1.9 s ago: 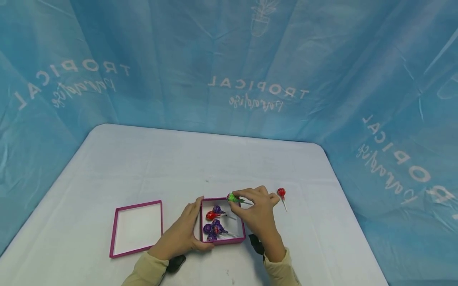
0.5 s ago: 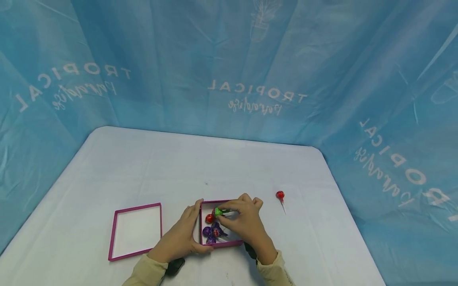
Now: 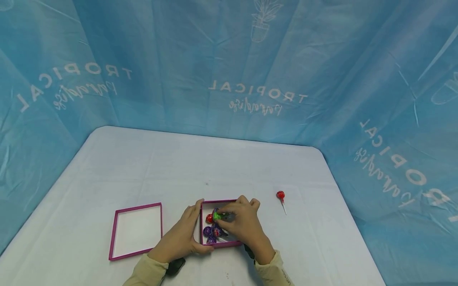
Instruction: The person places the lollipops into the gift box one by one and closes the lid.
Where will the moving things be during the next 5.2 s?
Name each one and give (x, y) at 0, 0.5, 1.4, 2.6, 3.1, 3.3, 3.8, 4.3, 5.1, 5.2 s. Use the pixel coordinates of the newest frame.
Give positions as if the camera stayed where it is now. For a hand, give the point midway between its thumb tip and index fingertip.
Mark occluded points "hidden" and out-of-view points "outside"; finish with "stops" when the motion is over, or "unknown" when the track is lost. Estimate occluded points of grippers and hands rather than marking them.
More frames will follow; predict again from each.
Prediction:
red lollipop: (281, 197) (281, 197) (281, 197) (281, 197) (281, 197) (281, 196) (281, 195) (281, 193) (256, 193) (253, 192)
right hand: (217, 218) (216, 220) (217, 220) (275, 193) (286, 196) (284, 198) (283, 197) (281, 196) (257, 194) (254, 193)

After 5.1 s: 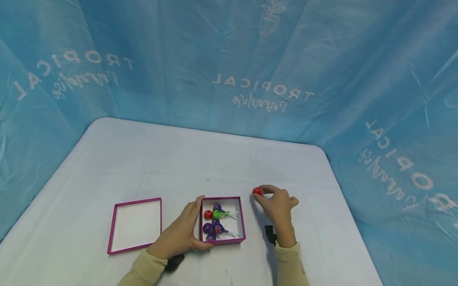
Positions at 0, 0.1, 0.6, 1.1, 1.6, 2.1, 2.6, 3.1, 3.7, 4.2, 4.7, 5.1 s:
red lollipop: (258, 191) (256, 191) (248, 189) (238, 194) (228, 200) (222, 206) (220, 209) stops
left hand: (208, 220) (208, 221) (208, 221) (209, 220) (208, 220) (208, 220) (208, 220) (209, 221) (209, 220) (208, 220) (202, 217) (158, 212)
right hand: (258, 192) (255, 191) (247, 189) (236, 194) (226, 202) (221, 208) (219, 210) (220, 208) (220, 207) (220, 208) (209, 209) (166, 213)

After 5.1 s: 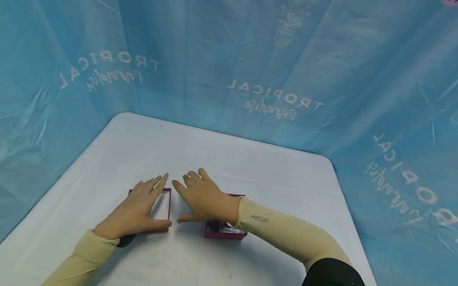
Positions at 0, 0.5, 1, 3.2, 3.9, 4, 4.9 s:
magenta gift box lid: (149, 211) (149, 211) (148, 212) (231, 207) (234, 208) (233, 207) (228, 212)
left hand: (170, 199) (149, 207) (143, 209) (213, 206) (219, 206) (219, 206) (219, 212)
right hand: (177, 201) (164, 207) (162, 215) (255, 190) (249, 211) (248, 209) (243, 210)

